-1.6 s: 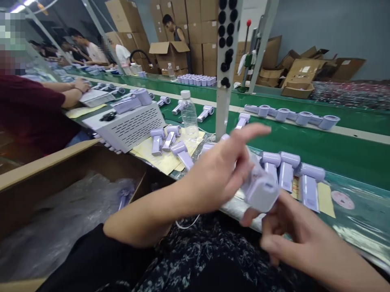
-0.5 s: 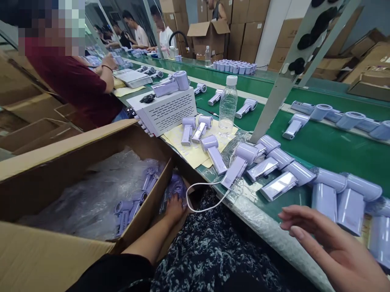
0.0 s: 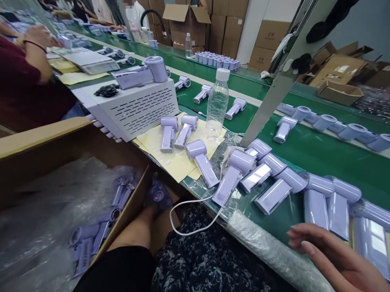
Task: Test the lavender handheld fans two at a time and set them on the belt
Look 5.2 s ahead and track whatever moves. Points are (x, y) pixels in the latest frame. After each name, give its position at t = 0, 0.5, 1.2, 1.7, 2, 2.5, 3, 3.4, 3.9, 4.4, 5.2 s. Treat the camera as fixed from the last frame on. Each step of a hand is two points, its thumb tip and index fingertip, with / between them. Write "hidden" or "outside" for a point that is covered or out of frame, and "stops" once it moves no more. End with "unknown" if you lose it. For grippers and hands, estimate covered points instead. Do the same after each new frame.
lavender handheld fan: (233, 175) (233, 175) (299, 198) (306, 231) (293, 218) (289, 215) (282, 217) (273, 219) (245, 169) (288, 247) outside
lavender handheld fan: (285, 128) (298, 128) (317, 190) (326, 211) (311, 201) (310, 195) (304, 198) (295, 198) (261, 156) (316, 257) (317, 211)
white charging cable: (182, 232) (182, 232) (182, 232) (182, 232) (242, 276) (244, 288) (261, 290) outside outside stops

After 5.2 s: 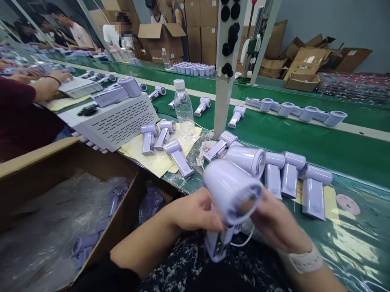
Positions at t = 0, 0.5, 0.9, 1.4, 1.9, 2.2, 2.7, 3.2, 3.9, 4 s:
lavender handheld fan: (227, 207) (229, 168) (234, 176) (239, 180) (235, 185) (237, 181) (238, 181) (259, 198) (249, 189) (253, 192)
lavender handheld fan: (247, 174) (311, 186) (286, 190) (284, 191) (287, 201) (285, 193) (287, 194) (296, 210) (301, 215) (300, 214)
left hand: (234, 236)/(240, 209) (227, 191)/(236, 162) (247, 199)/(241, 183) (248, 201)/(244, 185) (243, 195)/(242, 185) (246, 190)/(243, 182) (250, 190)/(238, 177) (252, 195)/(246, 182) (247, 188)/(257, 181) (251, 194)/(255, 175)
right hand: (257, 190)/(242, 169) (302, 201)/(286, 183) (280, 203)/(269, 196) (278, 203)/(267, 196) (282, 203)/(266, 192) (282, 197)/(268, 194) (287, 199)/(274, 193) (312, 200)/(284, 194) (319, 202)/(298, 207) (316, 199)/(293, 198)

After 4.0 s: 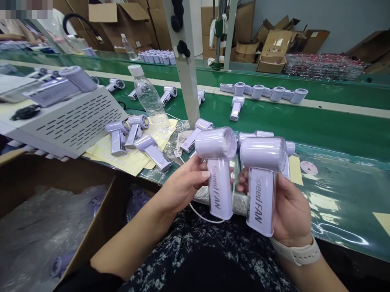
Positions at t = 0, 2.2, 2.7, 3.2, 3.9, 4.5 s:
lavender handheld fan: (262, 182) outside hidden hidden hidden hidden
lavender handheld fan: (222, 148) (222, 148) (149, 159) (175, 145) (181, 152) (155, 156)
lavender handheld fan: (237, 107) (237, 107) (234, 86) (177, 128) (176, 134) (169, 140)
white charging cable: (210, 221) (210, 221) (210, 221) (227, 215) (208, 231) (201, 227)
left hand: (215, 173)/(221, 155) (219, 155)/(213, 151) (152, 160)/(162, 162) (157, 136)/(187, 142) (146, 143)/(191, 152) (117, 146)/(172, 155)
right hand: (273, 166)/(255, 169) (329, 139)/(338, 129) (241, 107)/(241, 108) (227, 158)/(225, 152) (208, 175)/(209, 194) (203, 177)/(208, 197)

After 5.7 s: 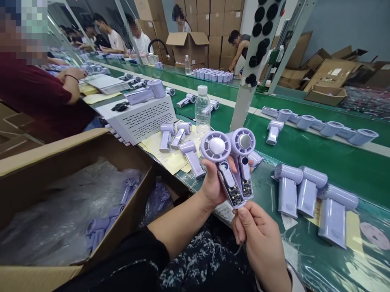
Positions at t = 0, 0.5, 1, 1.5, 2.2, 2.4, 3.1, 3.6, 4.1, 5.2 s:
lavender handheld fan: (224, 168) (135, 164) (133, 219) (134, 178) (128, 176) (130, 182) (189, 197) (192, 195) (212, 188) (255, 185)
lavender handheld fan: (244, 162) (154, 152) (148, 202) (140, 164) (134, 163) (136, 170) (195, 200) (210, 196) (261, 184) (301, 202)
white charging cable: (235, 247) (257, 247) stops
clear plastic bottle with white cap: (202, 111) (202, 111) (202, 113) (201, 199) (203, 148) (202, 109) (196, 116) stops
off-white wiping cloth: hidden (215, 155) (215, 155) (215, 155) (215, 155) (215, 155) (226, 184) (232, 157) (220, 152) (220, 152)
left hand: (203, 158)/(235, 172) (110, 160)/(159, 173) (118, 220)/(149, 222) (112, 182)/(153, 181) (109, 172)/(146, 175) (107, 177)/(148, 185) (169, 176)/(200, 203) (173, 177)/(202, 202) (214, 175)/(225, 167) (270, 209)/(259, 188)
right hand: (239, 200)/(238, 226) (253, 172)/(254, 169) (190, 119)/(208, 104) (206, 166)/(194, 185) (198, 131)/(202, 138) (191, 120)/(206, 106) (219, 169)/(220, 154) (229, 144)/(223, 149) (239, 207)/(237, 188) (289, 211)/(277, 199)

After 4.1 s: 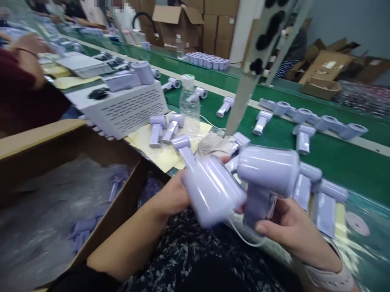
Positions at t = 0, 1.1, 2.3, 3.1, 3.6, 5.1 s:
lavender handheld fan: (210, 191) (263, 188) (254, 180) (289, 206) (289, 203) hidden
lavender handheld fan: (265, 187) (299, 201) (298, 202) (328, 230) (329, 226) hidden
left hand: (213, 177)/(223, 166) (274, 213)/(260, 187) (260, 188)/(251, 177) (282, 207)/(271, 186) (285, 196)/(290, 194) (251, 222)/(246, 135)
right hand: (240, 211)/(236, 188) (292, 213)/(278, 199) (293, 204)/(276, 202) (350, 219)/(322, 204) (338, 205)/(318, 215) unknown

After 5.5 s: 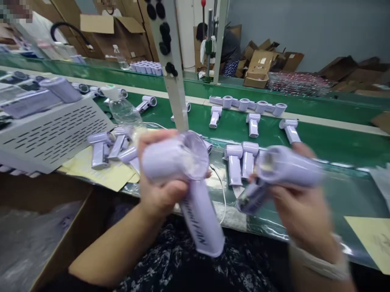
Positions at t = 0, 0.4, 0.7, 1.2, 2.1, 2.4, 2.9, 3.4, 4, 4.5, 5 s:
lavender handheld fan: (189, 187) (289, 160) (384, 191) hidden hidden hidden hidden hidden hidden hidden hidden
lavender handheld fan: (277, 177) (305, 169) outside hidden hidden hidden hidden hidden hidden hidden hidden
lavender handheld fan: (253, 123) (253, 123) (253, 123) (249, 121) (214, 126) (139, 172) (106, 176) (97, 180) (96, 177) (100, 191) hidden
lavender handheld fan: (290, 130) (290, 130) (290, 130) (264, 119) (227, 117) (164, 160) (136, 162) (140, 161) (136, 160) (136, 165) (189, 183)
white charging cable: (223, 215) (223, 215) (223, 215) (223, 215) (223, 215) (222, 220) (220, 225) (186, 256) (179, 260) (181, 248) (188, 245)
left hand: (179, 183)/(172, 141) (253, 178)/(252, 152) (168, 173)/(178, 167) (159, 194)/(168, 193) (176, 187)/(189, 188) (145, 160)/(181, 171) (89, 182)/(138, 175) (87, 164)/(152, 170) (89, 161)/(146, 171) (78, 190)/(155, 184) unknown
right hand: (263, 187)/(279, 151) (292, 175)/(310, 155) (312, 155)/(312, 147) (254, 129)/(258, 127) (226, 144)/(232, 141) (182, 213)/(195, 173) (208, 163)/(206, 166) (170, 215)/(177, 231) (172, 210)/(174, 227) (180, 201)/(180, 220) (190, 196)/(193, 178)

